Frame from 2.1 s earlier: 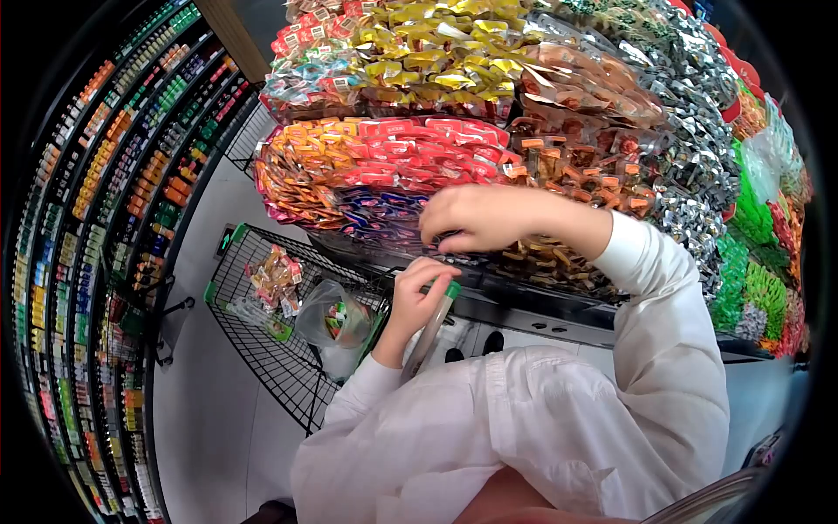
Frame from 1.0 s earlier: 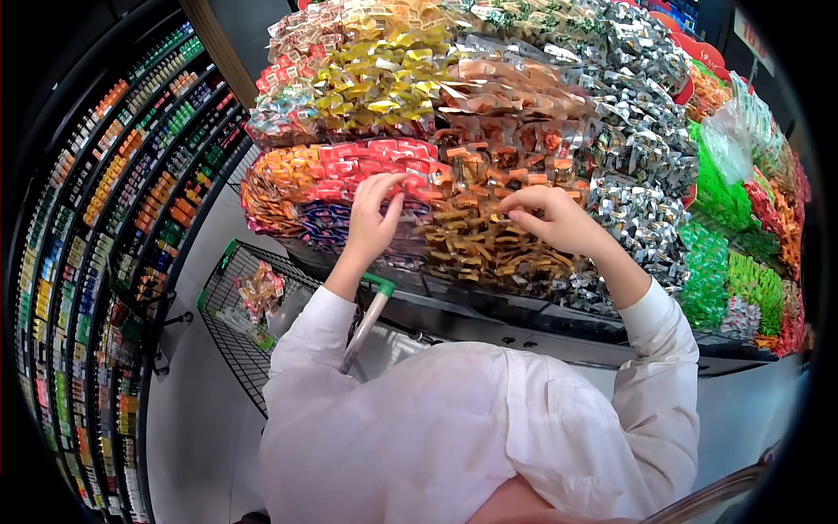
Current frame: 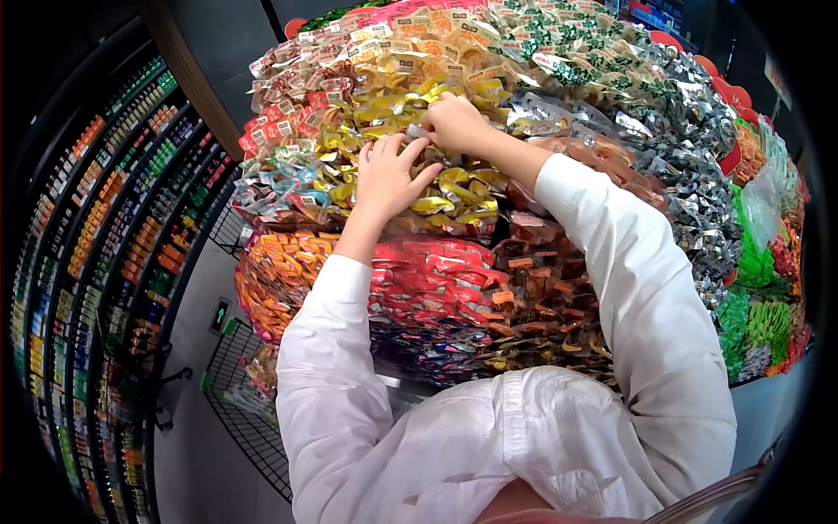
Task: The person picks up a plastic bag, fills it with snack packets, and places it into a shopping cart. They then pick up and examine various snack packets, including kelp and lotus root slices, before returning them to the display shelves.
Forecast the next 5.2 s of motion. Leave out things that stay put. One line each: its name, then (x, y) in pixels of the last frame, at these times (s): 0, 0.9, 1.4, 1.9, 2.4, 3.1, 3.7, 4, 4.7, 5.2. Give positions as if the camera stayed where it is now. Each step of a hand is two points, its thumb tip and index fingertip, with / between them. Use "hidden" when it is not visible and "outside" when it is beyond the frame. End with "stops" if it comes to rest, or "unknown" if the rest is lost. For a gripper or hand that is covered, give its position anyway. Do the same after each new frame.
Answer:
yellow and white snack packet with red picture: (416, 131) (421, 132) (496, 283) (459, 97) (409, 133) (413, 134) hidden hidden hidden hidden
left hand: (434, 167)/(424, 141) (384, 168)/(394, 149) (494, 265)/(491, 256) (432, 163)/(421, 140) (426, 185)/(412, 155) (414, 147)/(407, 150) (406, 132)/(394, 137) (403, 120)/(395, 90) (383, 115)/(384, 92) (387, 113)/(389, 106)
right hand: (429, 138)/(430, 132) (473, 115)/(464, 111) (501, 289)/(452, 224) (461, 81)/(451, 62) (409, 140)/(397, 130) (426, 136)/(419, 125) (429, 138)/(417, 131) (461, 74)/(463, 68) (419, 133)/(402, 115) (427, 135)/(414, 116)

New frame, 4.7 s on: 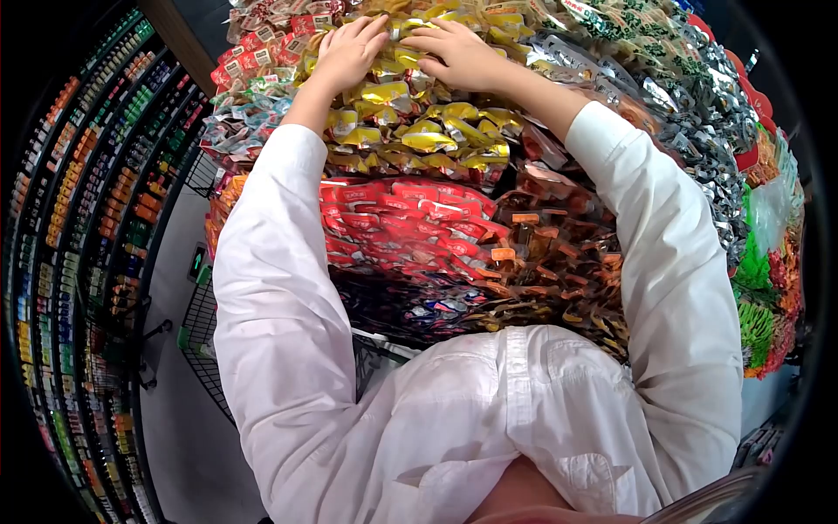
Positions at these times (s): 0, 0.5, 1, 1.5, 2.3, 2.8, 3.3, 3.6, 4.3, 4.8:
left hand: (379, 39)/(383, 15) (384, 37)/(387, 30) (390, 35)/(381, 46) (396, 36)/(385, 47) (458, 14)/outside (472, 31)/(464, 21) (407, 89)/(396, 48) (418, 110)/(404, 62) (377, 101)/(363, 69) (379, 97)/(346, 62)
right hand: (421, 60)/(403, 40) (431, 64)/(417, 42) (428, 58)/(421, 27) (469, 45)/(463, 28) (482, 28)/(484, 10) (482, 30)/(482, 0) (424, 109)/(410, 62) (440, 118)/(423, 86) (399, 109)/(386, 66) (399, 116)/(395, 60)

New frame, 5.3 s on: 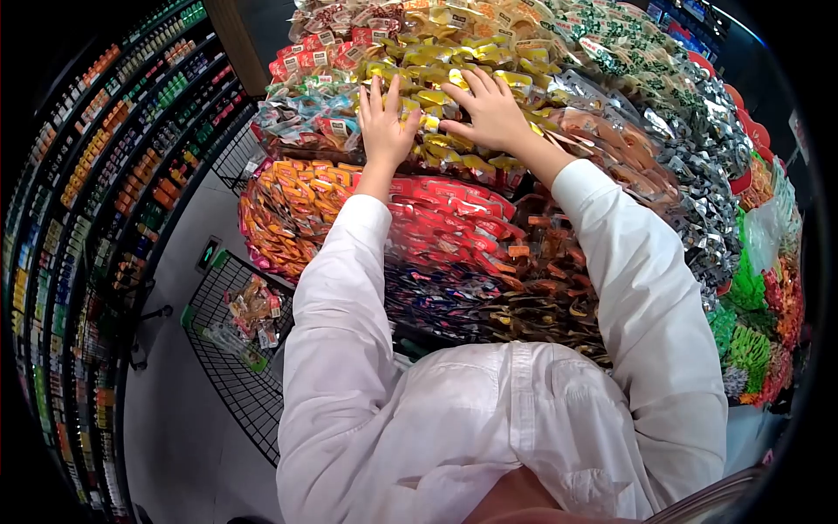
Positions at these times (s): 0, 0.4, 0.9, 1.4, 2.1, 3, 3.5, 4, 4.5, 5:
clear empty plastic bag: (761, 240) (761, 240) (761, 240) (761, 240) (761, 240) (761, 240) (761, 240) (761, 240) (761, 240) (784, 285)
left hand: (423, 109)/(398, 77) (355, 61)/(337, 61) (394, 55)/(376, 53) (397, 67)/(392, 67) (382, 58)/(377, 50) (483, 159)/(472, 109) (667, 398)/(674, 390) (719, 389)/(726, 378) (747, 340)/(752, 331) (762, 344)/(769, 329)
right hand: (444, 123)/(446, 84) (447, 126)/(449, 88) (449, 120)/(447, 82) (445, 114)/(443, 87) (449, 107)/(436, 86) (550, 303)/(549, 283) (694, 401)/(688, 410) (726, 400)/(720, 401) (763, 319)/(764, 312) (789, 300)/(795, 285)

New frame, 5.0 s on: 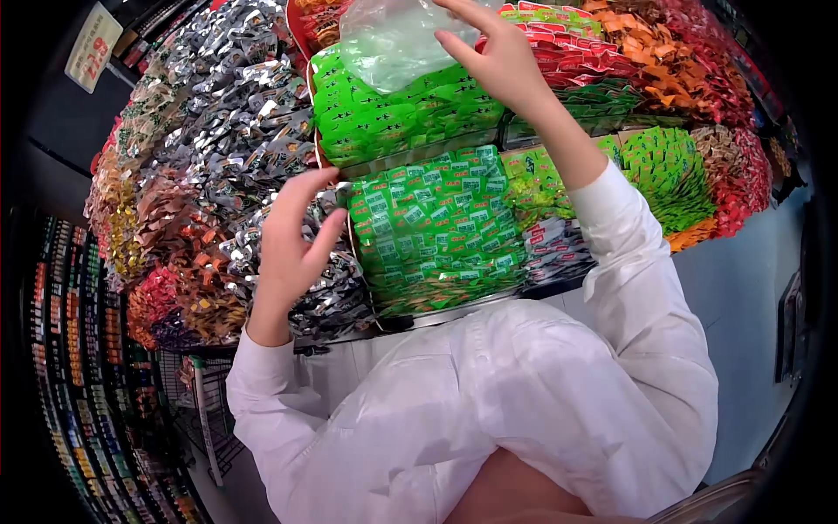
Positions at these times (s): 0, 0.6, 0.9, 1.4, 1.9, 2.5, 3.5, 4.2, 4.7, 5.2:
clear empty plastic bag: (403, 37) (585, 195) (578, 235) (531, 247) (529, 232) (518, 109) (544, 211) (507, 209) (512, 225) (524, 223)
left hand: (340, 211)/(334, 173) (457, 250)/(438, 212) (414, 280)/(409, 267) (336, 278)/(340, 263) (317, 244)/(307, 226) (413, 198)/(401, 178) (365, 211)/(381, 222) (359, 205)/(350, 197) (394, 226)/(390, 221) (407, 227)/(406, 239)
right hand: (445, 34)/outside (682, 166)/(692, 129) (684, 159)/(685, 131) (655, 162)/(646, 146) (696, 178)/(695, 159) (663, 150)/(617, 141) (681, 177)/(676, 158) (634, 134)/(624, 111) (612, 185)/(610, 181) (633, 183)/(626, 177)

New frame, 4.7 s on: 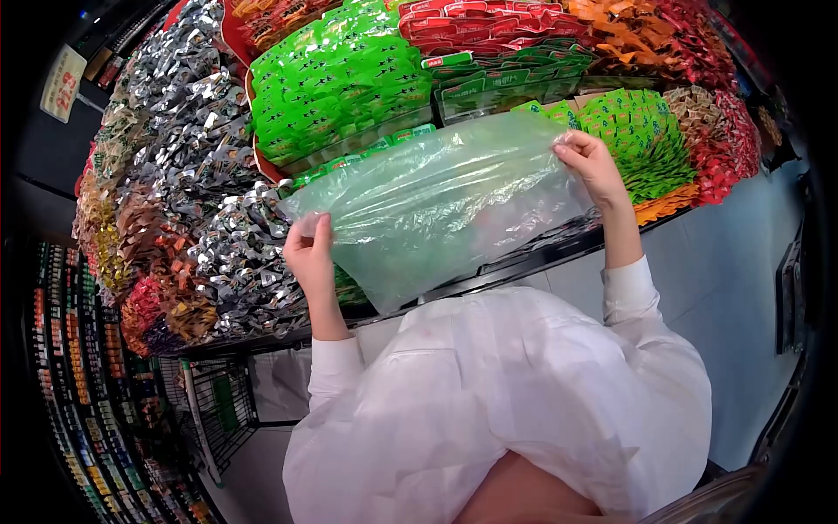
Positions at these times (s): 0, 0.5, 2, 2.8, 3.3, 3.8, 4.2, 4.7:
clear empty plastic bag: (443, 204) (451, 201) (454, 182) (453, 142) (359, 134) (354, 158) (390, 183) (413, 203)
left hand: (324, 217)/(322, 213) (332, 217)/(333, 229) (313, 225)/(294, 188) (417, 218)/(389, 152) (402, 199)/(387, 168) (355, 242)/(354, 228) (401, 245)/(371, 186) (388, 208)/(340, 155)
right hand: (556, 151)/(555, 147) (580, 146)/(573, 141) (598, 101)/(564, 89) (482, 23)/(451, 14) (412, 144)/(413, 103) (453, 147)/(434, 85) (467, 177)/(439, 140) (434, 193)/(417, 149)

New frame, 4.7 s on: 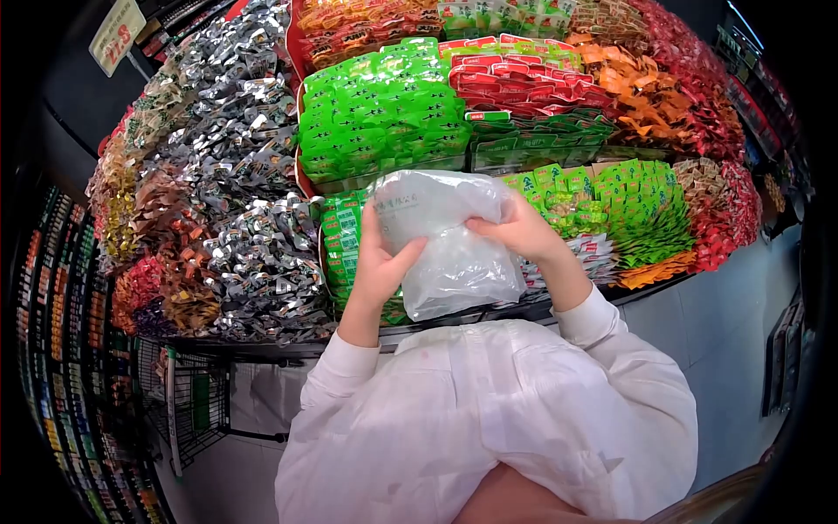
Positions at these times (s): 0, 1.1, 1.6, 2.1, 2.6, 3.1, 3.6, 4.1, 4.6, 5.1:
clear empty plastic bag: (445, 240) (404, 227) (393, 209) (388, 211) (426, 174) (438, 147) (431, 155) (413, 94) (376, 66) (379, 58)
left hand: (422, 240)/(386, 184) (368, 233)/(406, 195) (377, 207)/(416, 185) (375, 202)/(411, 187) (431, 173)/(436, 135) (422, 157)/(427, 162) (431, 156)/(423, 143) (400, 88)/(383, 65) (377, 78)/(368, 56) (365, 60)/(349, 35)
right hand: (466, 233)/(455, 192) (454, 235)/(440, 198) (414, 253)/(384, 198) (421, 246)/(404, 192) (462, 177)/(428, 134) (476, 115)/(431, 103) (440, 150)/(434, 139) (427, 67)/(421, 54) (379, 61)/(371, 44) (378, 42)/(375, 20)

